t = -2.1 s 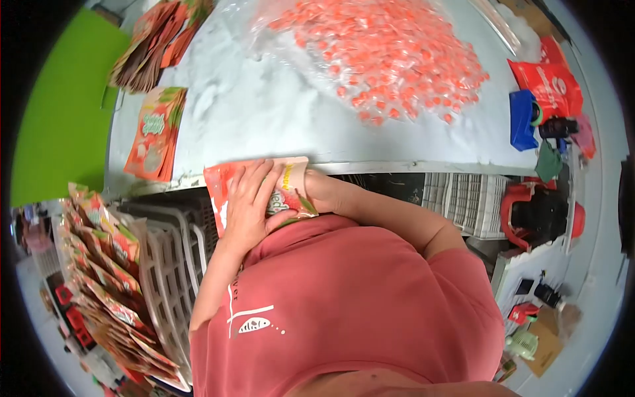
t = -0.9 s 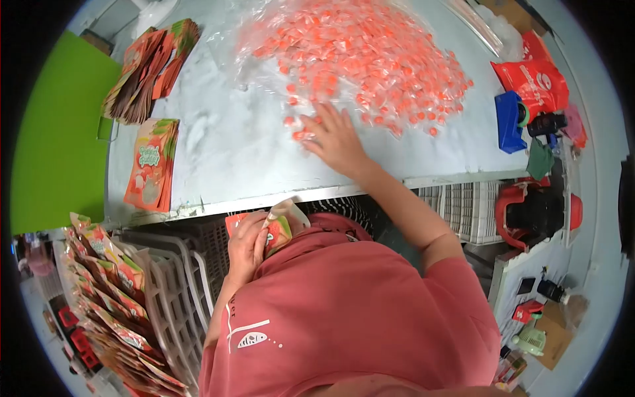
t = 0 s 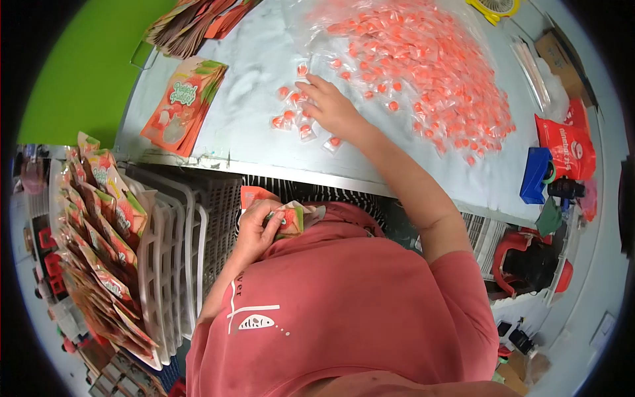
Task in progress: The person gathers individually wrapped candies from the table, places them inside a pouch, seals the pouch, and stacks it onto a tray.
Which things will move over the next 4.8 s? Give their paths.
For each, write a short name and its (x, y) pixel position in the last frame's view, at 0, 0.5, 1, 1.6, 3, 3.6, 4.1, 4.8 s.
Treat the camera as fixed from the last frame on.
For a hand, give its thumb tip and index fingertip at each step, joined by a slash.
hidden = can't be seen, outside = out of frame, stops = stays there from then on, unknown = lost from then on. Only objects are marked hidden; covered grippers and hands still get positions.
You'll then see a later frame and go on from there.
orange printed candy pouch: (278, 211) (277, 211) (274, 209) (267, 213) (268, 214) (268, 211) (267, 211) (259, 205)
handful of wrapped orange candies: (298, 123) (298, 123) (298, 123) (298, 123) (298, 123) (298, 123) (287, 122) (269, 129)
handful of wrapped orange candies: (296, 91) (285, 89) (285, 89) (253, 88) (242, 90) (242, 90) (242, 90) (234, 95)
left hand: (279, 213)/(278, 211) (284, 208)/(285, 203) (285, 212)/(286, 206) (283, 216)/(283, 211) (285, 215)/(288, 209) (280, 212)/(282, 207) (283, 212)/(286, 204) (278, 206)/(284, 195)
right hand: (306, 109)/(299, 86) (323, 113)/(315, 95) (317, 103)/(311, 84) (262, 89)/(261, 69) (311, 140)/(300, 112) (331, 158)/(328, 145) (297, 138)/(291, 130) (240, 93)/(239, 86)

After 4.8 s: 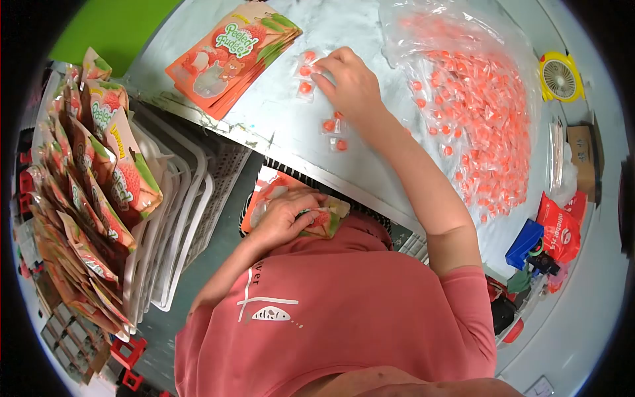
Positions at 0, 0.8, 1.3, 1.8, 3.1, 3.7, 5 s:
orange printed candy pouch: (293, 204) (290, 200) (300, 210) (304, 217) stops
handful of wrapped orange candies: (335, 129) (335, 129) (345, 130) (326, 117) (326, 107) (326, 107) (330, 112)
left hand: (316, 213)/(323, 203) (316, 210)/(322, 197) (319, 216)/(323, 208) (320, 224)/(319, 221) (318, 220)/(317, 218) (322, 222)/(320, 219) (313, 220)/(313, 219)
right hand: (318, 74)/(319, 65) (306, 68)/(304, 58) (375, 162)/(377, 145) (319, 132)/(328, 101) (403, 97)/(412, 82) (400, 177)/(417, 155) (359, 115)/(366, 96)

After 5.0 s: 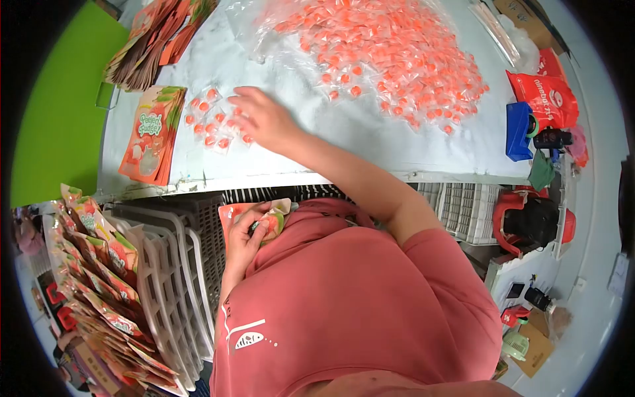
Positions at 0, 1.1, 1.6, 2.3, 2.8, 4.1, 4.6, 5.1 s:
orange printed candy pouch: (254, 222) (260, 219) (256, 222) (197, 193) (193, 157) (207, 144) (216, 145) (213, 142)
handful of wrapped orange candies: (226, 131) (232, 128) (232, 128) (227, 130) (243, 102) (224, 96) (239, 82) (236, 114)
left hand: (265, 222)/(265, 220) (274, 220)/(272, 219) (271, 219)/(269, 219) (199, 200)/(195, 191) (194, 155)/(190, 147) (210, 141)/(208, 133) (221, 139)/(219, 133) (212, 143)/(210, 135)
right hand: (237, 120)/(232, 103) (360, 113)/(360, 94) (287, 141)/(290, 99) (237, 140)/(229, 125) (228, 114)/(230, 107) (199, 99)/(212, 96) (234, 47)/(227, 61) (245, 73)/(228, 67)

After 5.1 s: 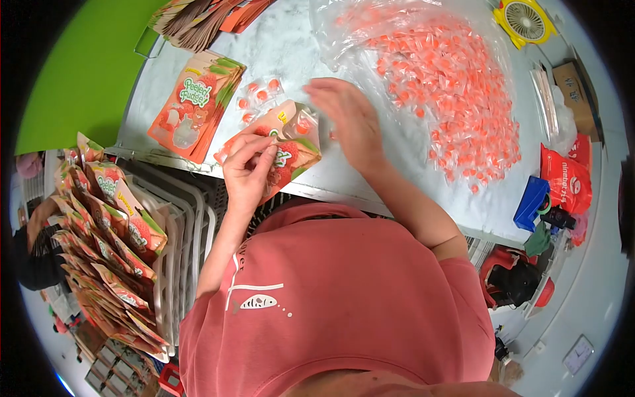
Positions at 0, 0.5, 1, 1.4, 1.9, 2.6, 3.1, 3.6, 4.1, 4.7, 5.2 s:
orange printed candy pouch: (275, 148) (211, 163) (207, 160) (229, 142) (254, 129) (255, 138) (198, 130) (207, 146) (243, 138) (253, 149) (271, 197)
handful of wrapped orange candies: (304, 124) (218, 164) (212, 160) hidden hidden hidden hidden hidden hidden hidden hidden
handful of wrapped orange candies: (258, 97) (259, 105) (260, 112) (282, 77) (281, 78) (261, 110) (208, 110) (214, 119) hidden hidden hidden
left hand: (274, 148)/(274, 139) (203, 184)/(196, 173) (199, 178)/(194, 168) (218, 151)/(213, 141) (243, 133)/(240, 122) (250, 135)/(248, 125) (189, 155)/(182, 151) (194, 163)/(188, 155) (229, 142)/(225, 131) (245, 151)/(242, 138) (263, 173)/(267, 143)

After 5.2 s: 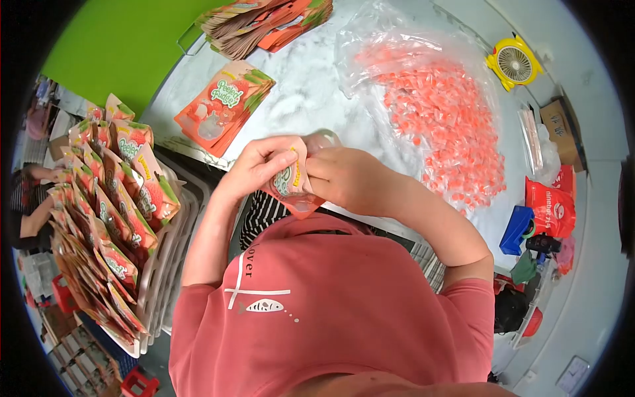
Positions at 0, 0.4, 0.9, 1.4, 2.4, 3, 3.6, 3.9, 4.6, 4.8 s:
orange printed candy pouch: (296, 177) (308, 172) (305, 180) (308, 187) (317, 193) (322, 198) (332, 177) (241, 177) (99, 363) (105, 336)
left hand: (295, 153)/(299, 133) (291, 159)/(303, 161) (294, 166)/(306, 163) (303, 171)/(313, 162) (301, 173)/(300, 176) (304, 183)/(302, 189) (293, 173)/(293, 172) (216, 192)/(219, 183) (84, 350)/(84, 346) (93, 321)/(91, 314)
right hand: (312, 197)/(313, 187) (319, 196)/(316, 167) (323, 203)/(324, 183) (324, 216)/(310, 198) (336, 181)/(334, 165) (345, 192)/(351, 185) (364, 164)/(363, 164) (393, 133)/(397, 142) (290, 192)/(288, 197) (295, 193)/(294, 198)

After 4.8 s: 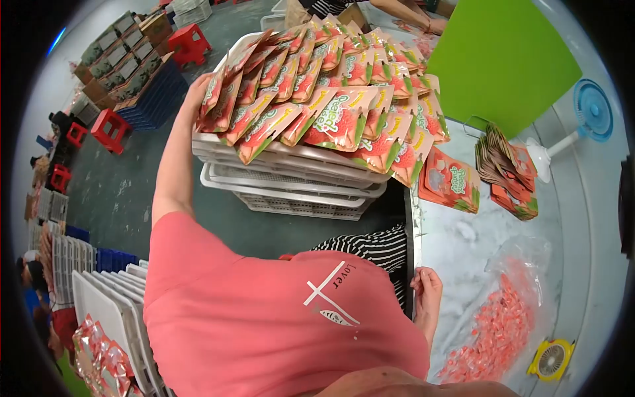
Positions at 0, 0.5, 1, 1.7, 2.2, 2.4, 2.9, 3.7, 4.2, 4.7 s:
orange printed candy pouch: (451, 180) (451, 180) (451, 180) (451, 182) (463, 209) (458, 230) (456, 231) (455, 234) (462, 260) (459, 283)
left hand: (211, 77)/(217, 75) (187, 80)/(187, 81) (444, 341)/(471, 341) (494, 247)/(509, 286) (447, 272)/(465, 261) (409, 247)/(426, 232) (196, 77)/(203, 76) (200, 77)/(203, 73) (451, 272)/(457, 265) (449, 304)/(442, 299)
right hand: (423, 270)/(417, 271) (430, 274)/(424, 274) (437, 249)/(433, 249) (466, 198)/(476, 201) (478, 239)/(476, 237) (471, 259)/(468, 263) (472, 262)/(466, 265) (470, 264)/(465, 264) (452, 283)/(451, 287) (452, 312)/(454, 318)

